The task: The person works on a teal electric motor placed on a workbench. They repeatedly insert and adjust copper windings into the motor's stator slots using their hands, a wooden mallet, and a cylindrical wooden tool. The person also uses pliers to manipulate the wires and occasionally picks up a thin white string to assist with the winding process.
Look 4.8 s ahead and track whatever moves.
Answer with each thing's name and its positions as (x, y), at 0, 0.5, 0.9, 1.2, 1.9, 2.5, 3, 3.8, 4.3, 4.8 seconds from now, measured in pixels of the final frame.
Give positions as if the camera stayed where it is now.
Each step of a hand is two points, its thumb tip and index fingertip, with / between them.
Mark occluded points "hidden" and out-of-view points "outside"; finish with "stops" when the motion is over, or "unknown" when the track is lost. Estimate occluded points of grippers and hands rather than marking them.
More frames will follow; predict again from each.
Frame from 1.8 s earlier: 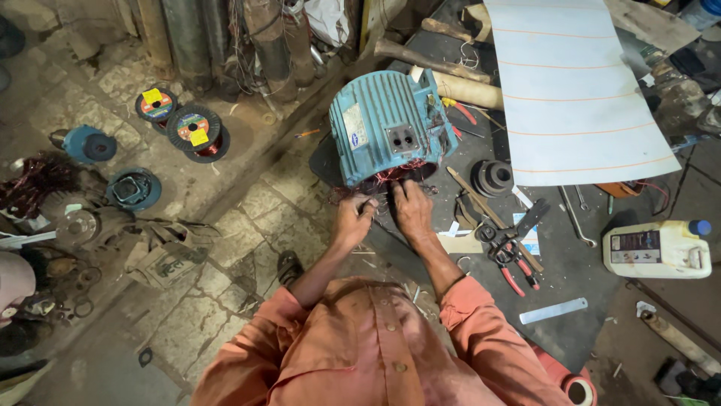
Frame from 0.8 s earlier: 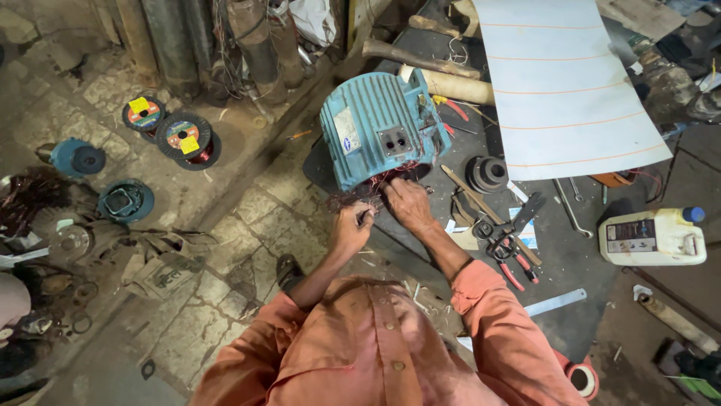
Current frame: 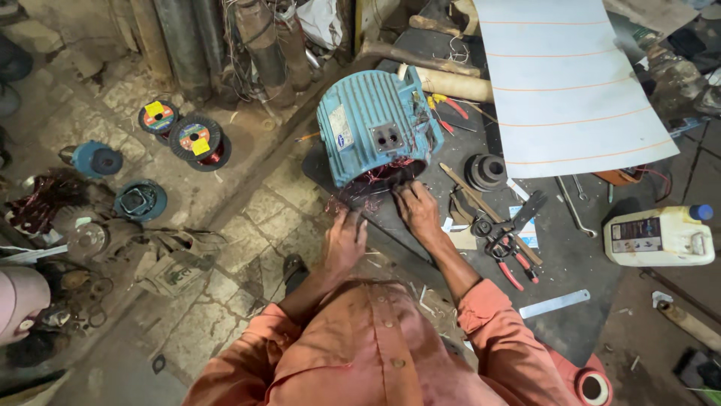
copper wire winding bundle: (354, 200) (356, 198) (355, 203) (362, 202) (354, 211) (360, 206) (350, 211) (344, 216) stops
left hand: (364, 222)/(361, 207) (375, 220)/(376, 196) (378, 238)/(377, 224) (384, 251)/(387, 231) (367, 241)/(369, 227) (411, 196)/(412, 197) (376, 223)/(379, 203) (381, 199)/(383, 188) (383, 196)/(384, 183) (383, 191)/(384, 181)
right hand: (397, 195)/(397, 190) (393, 182)/(393, 177) (378, 192)/(383, 190) (381, 194)/(385, 195) (439, 202)/(444, 208) (445, 227)/(453, 231) (453, 195)/(458, 188) (401, 182)/(417, 172) stops

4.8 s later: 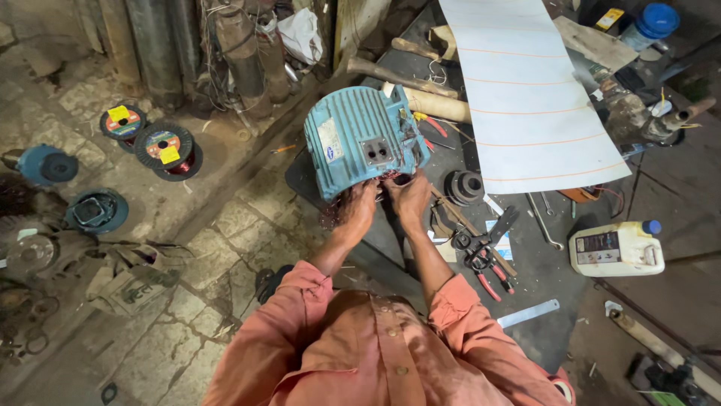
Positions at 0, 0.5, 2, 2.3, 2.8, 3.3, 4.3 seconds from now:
left hand: (373, 187)/(374, 178) (375, 192)/(379, 178) (372, 210)/(378, 184) (376, 203)/(380, 178) (368, 214)/(368, 204) (379, 207)/(376, 187) (361, 217)/(360, 208)

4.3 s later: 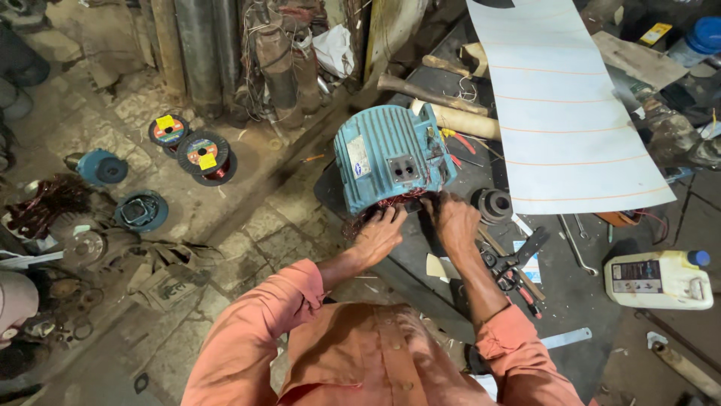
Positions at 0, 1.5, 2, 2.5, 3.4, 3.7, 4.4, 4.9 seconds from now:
copper wire winding bundle: (358, 220) hidden hidden hidden (393, 248) stops
thin white string: hidden hidden outside outside (401, 200) (403, 238) (360, 268) (384, 310)
left hand: (390, 236)/(390, 227) (279, 12)/outside outside outside (376, 178)/(390, 175) (393, 236)/(400, 232) (324, 245)/(330, 243) (335, 295)/(337, 292)

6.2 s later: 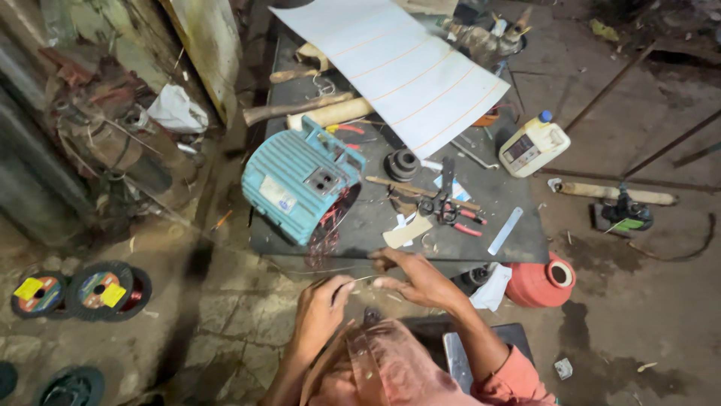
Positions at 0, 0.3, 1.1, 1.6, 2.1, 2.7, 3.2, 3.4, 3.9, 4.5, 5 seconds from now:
copper wire winding bundle: (327, 235) (327, 235) (327, 256) (316, 248) (316, 251) (312, 245) (308, 241) (310, 240) (306, 246) (307, 245) (310, 237)
thin white string: (356, 280) (351, 278) (279, 271) (280, 269) (277, 269) (270, 264) (261, 255) (256, 255) (267, 267) (271, 267) (279, 262)
left hand: (348, 284)/(350, 279) (350, 279)/(351, 276) (348, 224)/(354, 213) (331, 222)/(337, 208) (324, 227)/(336, 202) (316, 216)/(332, 197) (314, 213)/(331, 193) (320, 212)/(331, 194) (316, 222)/(327, 203) (318, 217)/(330, 202) (339, 220)/(346, 207)
right hand: (379, 279)/(375, 254) (360, 284)/(357, 269) (360, 222)/(353, 206) (355, 221)/(358, 218) (346, 223)/(345, 213) (339, 213)/(343, 211) (339, 209)/(344, 206) (338, 205)/(345, 205) (342, 208)/(347, 206) (336, 213)/(340, 205) (354, 206)/(346, 193)

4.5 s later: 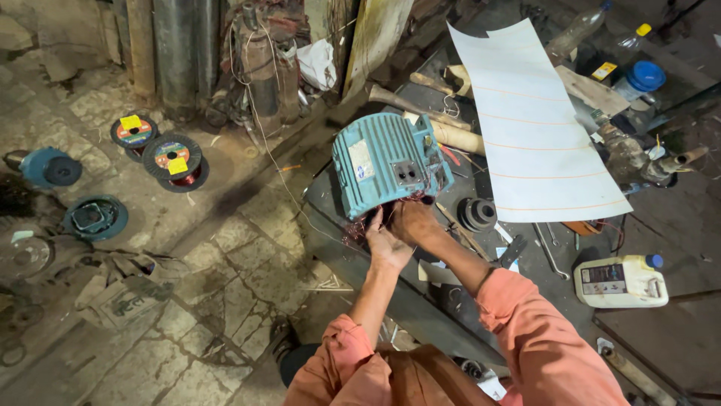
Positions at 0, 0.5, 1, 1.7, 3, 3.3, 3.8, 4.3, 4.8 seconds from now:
thin white string: (313, 226) (324, 227) (342, 231) (340, 231) (338, 232) (337, 235) (336, 233) (346, 240) (408, 228)
left hand: (380, 211)/(397, 205) (394, 225)/(406, 217) (415, 244)/(414, 241) (397, 216)/(396, 220) (391, 238)/(383, 209) (393, 233)/(380, 210) (393, 218)/(378, 203) (392, 216)/(387, 209) (394, 223)/(396, 210)
right hand: (394, 216)/(401, 211) (417, 222)/(417, 206) (425, 223)/(420, 223) (409, 210)/(413, 204) (394, 213)/(403, 199) (389, 216)/(397, 206) (395, 216)/(402, 216) (400, 218)/(400, 207) (420, 258)/(421, 250)

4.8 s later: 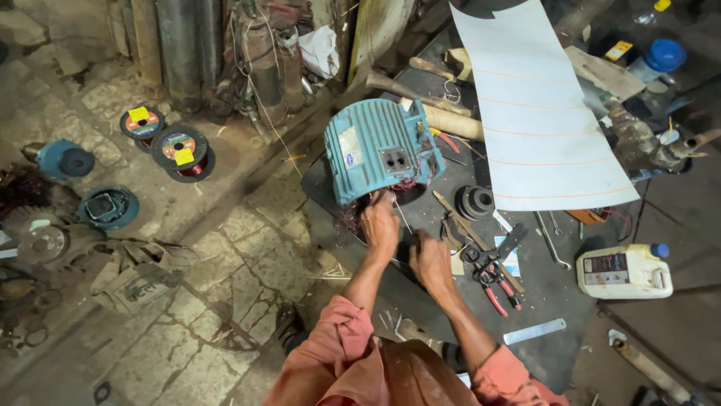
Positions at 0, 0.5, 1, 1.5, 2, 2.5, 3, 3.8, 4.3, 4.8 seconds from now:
copper wire winding bundle: (351, 214) (349, 217) (348, 213) (350, 208) (347, 210) (346, 210) (348, 214) (363, 195) stops
thin white string: (401, 217) (396, 208) (392, 198) (390, 193) (387, 195) (391, 200) (283, 154) (286, 134) stops
cream cylindrical wooden tool: (448, 121) (448, 121) (448, 121) (448, 121) (448, 121) (448, 121) (448, 121) (448, 121) (425, 77) (452, 59)
dark wooden mallet stick: (418, 96) (418, 96) (418, 96) (418, 96) (418, 96) (418, 96) (418, 96) (418, 96) (412, 69) (432, 39)
left hand: (389, 212)/(391, 199) (390, 200)/(380, 190) (391, 194)/(383, 186) (390, 184)/(383, 180) (388, 186)/(383, 184) (394, 195)/(387, 185) (399, 193)/(394, 188) (399, 199)/(391, 180) (386, 219)/(384, 198) (394, 215)/(393, 200)
right hand: (414, 247)/(416, 239) (424, 237)/(428, 226) (414, 212)/(411, 213) (422, 200)/(410, 216) (417, 201)/(408, 218) (433, 208)/(437, 208) (410, 195)/(412, 184) (437, 121)/(441, 102) (426, 104)/(428, 66) (432, 82)/(443, 38)

